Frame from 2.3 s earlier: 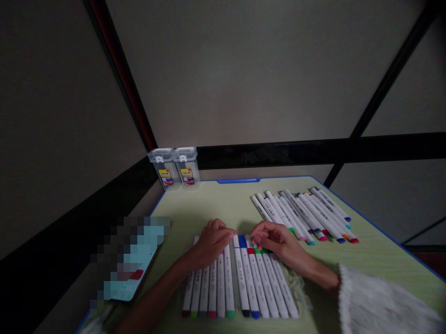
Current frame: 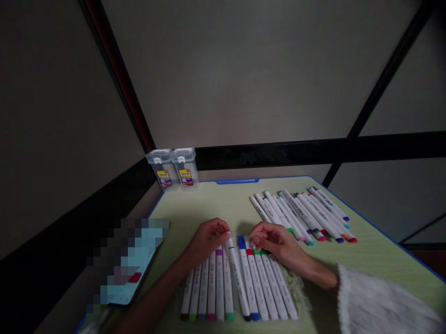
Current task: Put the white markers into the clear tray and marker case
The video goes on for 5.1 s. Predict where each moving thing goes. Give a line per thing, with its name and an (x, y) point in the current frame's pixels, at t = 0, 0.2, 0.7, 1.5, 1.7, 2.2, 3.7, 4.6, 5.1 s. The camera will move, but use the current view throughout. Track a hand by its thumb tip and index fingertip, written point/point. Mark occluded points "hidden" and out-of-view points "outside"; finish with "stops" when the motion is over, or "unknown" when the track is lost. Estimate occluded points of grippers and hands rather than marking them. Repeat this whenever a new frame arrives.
white marker with black cap: (237, 274) (237, 273) (211, 261) (200, 269) (202, 271) (202, 274) (204, 280) stops
left hand: (229, 235)/(229, 234) (231, 236)/(230, 236) (214, 220)/(212, 226) (207, 228)/(208, 235) (208, 230)/(209, 237) (208, 231)/(209, 236) (216, 235)/(211, 247) (218, 239)/(217, 244) (217, 239)/(220, 244)
right hand: (251, 239)/(253, 242) (251, 238)/(253, 243) (249, 241)/(245, 246) (247, 237)/(240, 241) (246, 239)/(242, 244) (246, 240)/(242, 242) stops

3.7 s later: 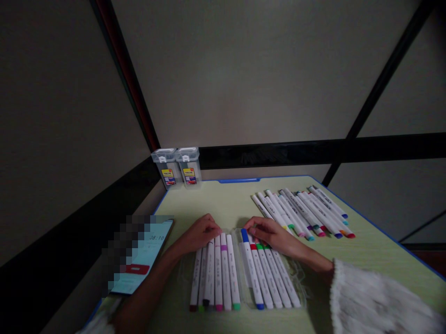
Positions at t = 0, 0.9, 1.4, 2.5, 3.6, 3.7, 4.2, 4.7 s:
white marker with purple band: (225, 270) (225, 270) (225, 270) (225, 270) (226, 272) (226, 272) (225, 262) (239, 255)
left hand: (221, 230)/(215, 242) (223, 234)/(221, 238) (222, 233)/(224, 239) (223, 239)/(223, 238) (225, 235)/(222, 235) (225, 235)/(222, 234) (220, 225)/(217, 224) (227, 223)/(224, 222)

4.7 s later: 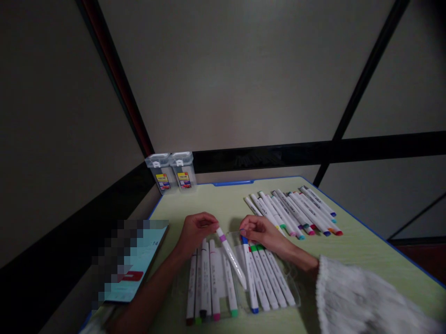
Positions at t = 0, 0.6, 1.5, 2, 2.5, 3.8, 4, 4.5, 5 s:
white marker with purple band: (231, 257) (243, 264) (248, 270) stops
white marker with blue caps: (249, 270) (255, 259) (263, 257) (259, 259) (255, 262) (241, 270) stops
left hand: (220, 225)/(217, 225) (231, 237)/(236, 235) (225, 251)/(243, 268) (230, 253)/(241, 271) (224, 256)/(242, 264) (222, 245)/(239, 250) (220, 247)/(239, 254) (222, 249)/(239, 252) (222, 253)/(241, 257)
right hand: (238, 234)/(242, 233) (247, 219)/(249, 222) (247, 218)/(250, 222) (247, 220)/(249, 224) (245, 224)/(248, 227) (237, 240)/(229, 236) (237, 239)/(230, 236) (238, 238)/(235, 239) (239, 239)/(236, 240)

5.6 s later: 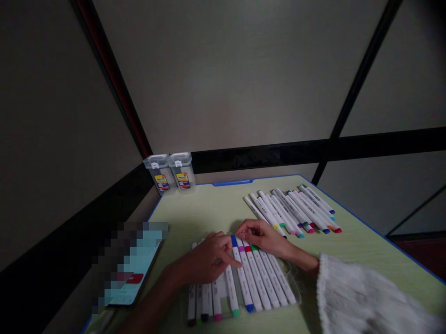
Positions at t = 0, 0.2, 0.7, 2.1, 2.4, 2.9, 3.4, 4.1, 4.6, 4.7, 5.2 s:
white marker with black cap: (206, 289) (206, 289) (206, 289) (210, 281) (211, 282) (212, 282) (211, 283) (210, 282) (199, 280) (199, 278) (203, 278)
left hand: (227, 263)/(244, 271) (230, 262)/(241, 273) (231, 260)/(242, 274) (210, 244)/(212, 244) (212, 250)/(213, 249) (213, 249)/(210, 252) (211, 241)/(212, 245) (208, 245)/(212, 244) (201, 243)/(210, 242) (200, 243)/(209, 241) (207, 241)/(210, 249)
right hand: (238, 235)/(237, 239) (238, 235)/(237, 239) (237, 235)/(237, 240) (244, 237)/(248, 244) stops

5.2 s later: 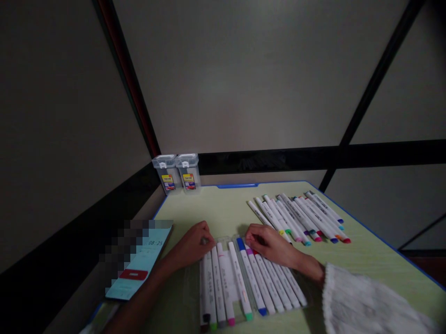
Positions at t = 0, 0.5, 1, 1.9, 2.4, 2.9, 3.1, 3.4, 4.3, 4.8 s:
white marker with grey cap: (217, 281) (217, 281) (217, 281) (217, 281) (217, 281) (217, 281) (217, 282) (217, 281) (219, 275) (222, 271)
left hand: (211, 242)/(214, 251) (213, 243)/(213, 251) (216, 245)/(214, 251) (219, 252)/(213, 247) (217, 247)/(214, 247) (216, 245)/(215, 246) (215, 245)/(215, 247) (216, 242)/(214, 245) (215, 234)/(212, 239) (216, 233)/(212, 237)

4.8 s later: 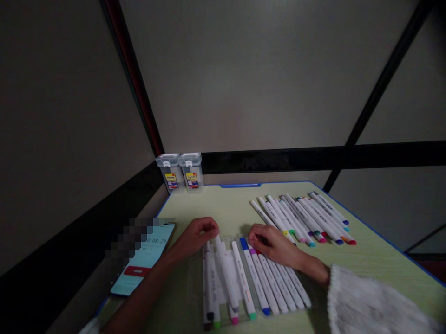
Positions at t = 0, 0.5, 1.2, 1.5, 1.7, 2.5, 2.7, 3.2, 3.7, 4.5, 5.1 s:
white marker with grey cap: (225, 270) (229, 272) (231, 278) (231, 278) (232, 279) (232, 279) (232, 279) (232, 279) (233, 279) (228, 270) (233, 279)
left hand: (219, 231)/(216, 235) (221, 237)/(218, 241) (223, 240)/(221, 246) (223, 240)/(222, 246) (223, 240)/(223, 246) (223, 243)/(223, 247) (223, 244)/(223, 247) (223, 243)/(224, 247) (225, 245)/(225, 244) (224, 234)/(219, 237) (227, 239)/(223, 244)

